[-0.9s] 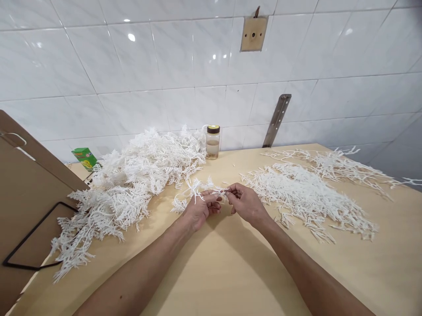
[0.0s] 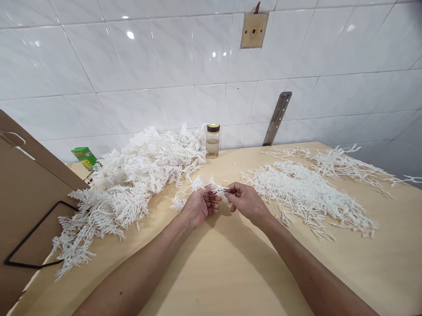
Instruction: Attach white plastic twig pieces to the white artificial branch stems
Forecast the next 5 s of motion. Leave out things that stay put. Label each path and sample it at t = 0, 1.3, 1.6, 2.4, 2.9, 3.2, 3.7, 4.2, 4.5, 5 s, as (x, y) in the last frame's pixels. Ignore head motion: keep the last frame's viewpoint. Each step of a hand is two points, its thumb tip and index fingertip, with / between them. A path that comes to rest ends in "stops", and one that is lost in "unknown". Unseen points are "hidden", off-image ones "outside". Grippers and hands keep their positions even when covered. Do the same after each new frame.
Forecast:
left hand: (213, 188)/(217, 192) (224, 199)/(220, 197) (222, 188)/(219, 197) (222, 193)/(219, 200) (220, 195)/(218, 202) (220, 190)/(219, 194) (219, 190)/(216, 193) (217, 191)/(215, 193) (217, 192)/(216, 196) (220, 196)/(219, 199)
right hand: (228, 197)/(225, 194) (224, 197)/(221, 193) (226, 196)/(222, 191) (227, 193)/(223, 189) (234, 191)/(231, 188) (246, 183)/(243, 183) (220, 191)/(220, 196) (218, 193)/(218, 195) (221, 193)/(221, 194) (224, 195)/(222, 194)

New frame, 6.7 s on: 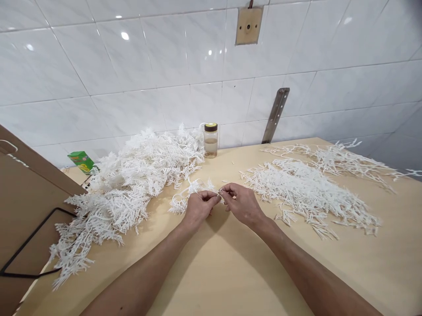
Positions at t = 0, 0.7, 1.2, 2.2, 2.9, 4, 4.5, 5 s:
left hand: (222, 197)/(220, 201) (220, 191)/(218, 199) (219, 191)/(218, 201) (222, 194)/(220, 197) (216, 188)/(210, 197) (223, 194)/(219, 200) (217, 198)/(215, 204) (214, 193)/(212, 202)
right hand: (222, 192)/(221, 196) (222, 195)/(220, 198) (221, 195)/(222, 198) (225, 196)/(221, 197) (218, 196)/(219, 197) (219, 197)/(223, 200) (218, 205)/(220, 206) (246, 187)/(242, 186)

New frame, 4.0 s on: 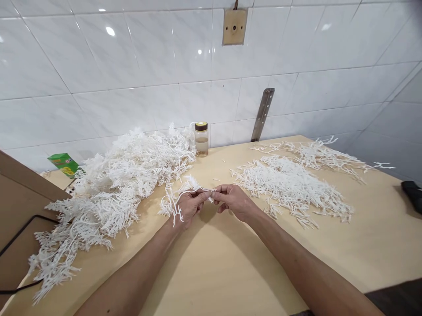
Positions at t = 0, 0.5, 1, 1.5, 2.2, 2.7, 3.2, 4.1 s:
left hand: (213, 192)/(209, 198) (208, 196)/(206, 203) (205, 191)/(203, 200) (206, 196)/(209, 200) (211, 195)/(211, 194) (210, 198)/(209, 205) (201, 190)/(201, 200) (208, 190)/(207, 201)
right hand: (210, 195)/(213, 198) (209, 203)/(212, 204) (236, 185)/(232, 183) (205, 197)/(210, 203) (207, 200)/(212, 204) (210, 204)/(214, 207) (209, 203)/(211, 204) (203, 197)/(204, 205)

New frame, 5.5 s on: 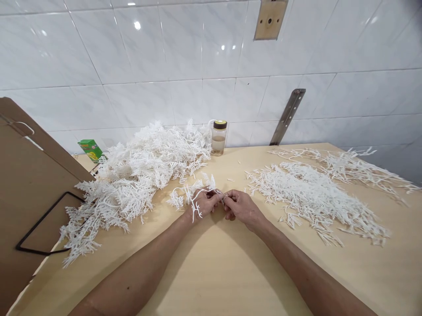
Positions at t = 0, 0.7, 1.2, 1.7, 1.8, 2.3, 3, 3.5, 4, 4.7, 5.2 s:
white artificial branch sprig: (194, 190) (195, 192) (192, 190) (190, 189) (191, 189) (186, 189) (192, 195) (201, 195) (203, 193) (206, 192) (206, 190)
left hand: (224, 194)/(221, 199) (221, 194)/(217, 202) (222, 190)/(217, 195) (223, 189)/(219, 196) (223, 189)/(218, 196) (215, 189)/(213, 194) (219, 192)/(217, 202) (224, 199)/(217, 209) (227, 192)/(226, 200) (227, 197)/(225, 199) (228, 197)/(222, 198)
right hand: (222, 199)/(225, 203) (222, 204)/(224, 206) (253, 187)/(251, 184) (224, 196)/(222, 194) (224, 195)/(223, 197) (220, 204)/(219, 208) (253, 179)/(254, 181) (232, 188)/(234, 192) (235, 188)/(237, 192) (233, 190)/(236, 195) (235, 187)/(236, 194)

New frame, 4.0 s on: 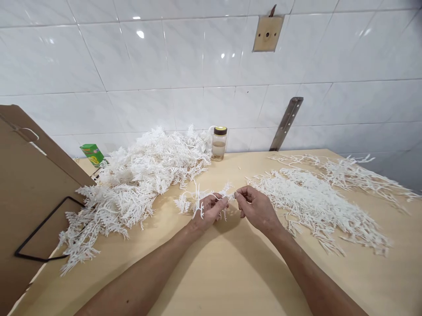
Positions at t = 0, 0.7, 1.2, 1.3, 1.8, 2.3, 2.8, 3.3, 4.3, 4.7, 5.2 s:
left hand: (228, 199)/(227, 207) (228, 204)/(227, 206) (229, 204)/(223, 205) (228, 204)/(222, 204) (227, 202)/(222, 206) (227, 203)/(221, 208) (230, 205)/(220, 209) (230, 215)/(223, 216) (229, 206)/(222, 210) (228, 206)/(221, 208) (227, 209)/(219, 212)
right hand: (236, 195)/(238, 199) (234, 196)/(237, 202) (236, 193)/(237, 200) (235, 194)/(237, 200) (236, 196)/(236, 201) (237, 196)/(236, 199) (235, 197)/(232, 200) (237, 197)/(234, 200) (232, 200)/(232, 205) stops

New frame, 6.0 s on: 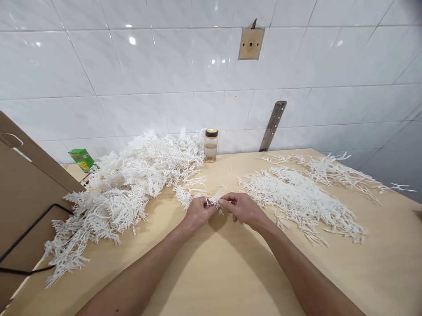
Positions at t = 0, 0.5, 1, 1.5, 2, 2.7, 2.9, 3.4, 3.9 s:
left hand: (220, 207)/(211, 212) (218, 204)/(213, 208) (213, 205)/(209, 210) (214, 203)/(208, 208) (215, 195)/(210, 203) (214, 196)/(211, 203) (214, 195)/(210, 203) (214, 199)/(212, 205) (214, 201)/(213, 207)

